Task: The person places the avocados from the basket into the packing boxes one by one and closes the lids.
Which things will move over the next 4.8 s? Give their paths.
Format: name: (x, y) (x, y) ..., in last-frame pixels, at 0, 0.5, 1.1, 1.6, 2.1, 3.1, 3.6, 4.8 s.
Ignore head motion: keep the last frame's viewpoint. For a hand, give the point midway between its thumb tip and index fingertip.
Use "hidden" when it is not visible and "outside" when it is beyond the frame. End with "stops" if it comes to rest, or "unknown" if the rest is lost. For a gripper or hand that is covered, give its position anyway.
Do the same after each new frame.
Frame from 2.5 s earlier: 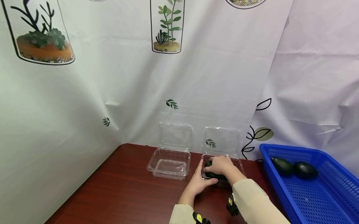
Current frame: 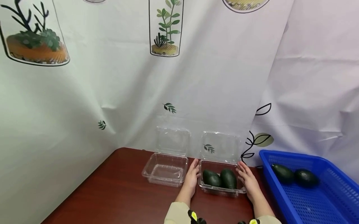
clear plastic clamshell box: (221, 170) (221, 170) (222, 173) (222, 174) (223, 171) (223, 171) (223, 171) (238, 167)
dark green avocado: (211, 179) (211, 179) (211, 179) (211, 179) (211, 179) (211, 179) (211, 179) (232, 167)
left hand: (195, 165) (196, 165) (198, 172) (198, 173) (199, 171) (202, 178) (202, 179) (219, 179)
right hand: (239, 167) (240, 166) (239, 167) (243, 167) (242, 169) (244, 186) (245, 187) (258, 180)

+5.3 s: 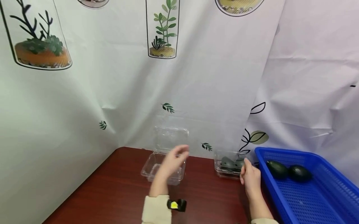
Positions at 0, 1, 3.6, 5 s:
clear plastic clamshell box: (164, 161) (181, 170) (196, 172) (196, 172)
dark green avocado: (277, 170) (277, 170) (275, 169) (279, 143)
left hand: (186, 153) (159, 164) (175, 166) (174, 166)
right hand: (245, 167) (299, 160) (277, 172) (280, 145)

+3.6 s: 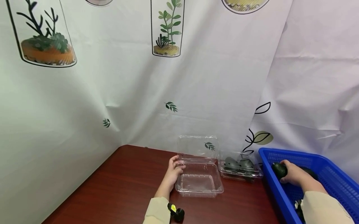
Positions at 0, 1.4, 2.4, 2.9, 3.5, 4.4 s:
dark green avocado: (280, 170) (284, 144) (274, 139) (270, 138) (259, 136) (244, 134)
right hand: (281, 174) (285, 146) (274, 140) (269, 139) (258, 137) (241, 134)

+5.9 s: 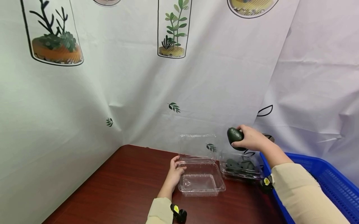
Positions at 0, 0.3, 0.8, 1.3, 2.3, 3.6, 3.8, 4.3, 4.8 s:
dark green avocado: (236, 138) (235, 138) (231, 138) (228, 138) (219, 141) (213, 148) (213, 150) (212, 155) (211, 161)
right hand: (233, 138) (232, 138) (229, 138) (225, 138) (215, 140) (209, 146) (208, 149) (208, 155) (207, 160)

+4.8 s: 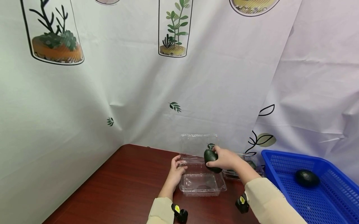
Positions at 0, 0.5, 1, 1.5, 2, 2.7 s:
dark green avocado: (213, 161) (211, 164) (211, 170) (210, 175) (210, 177) (210, 179)
right hand: (208, 160) (207, 164) (206, 169) (201, 173) (201, 177) (203, 178)

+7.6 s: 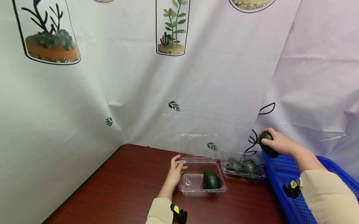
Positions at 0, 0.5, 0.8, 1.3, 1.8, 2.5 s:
dark green avocado: (268, 144) (254, 144) (248, 146) (239, 148) (234, 149) (225, 151)
right hand: (261, 136) (247, 136) (240, 139) (231, 142) (226, 143) (218, 145)

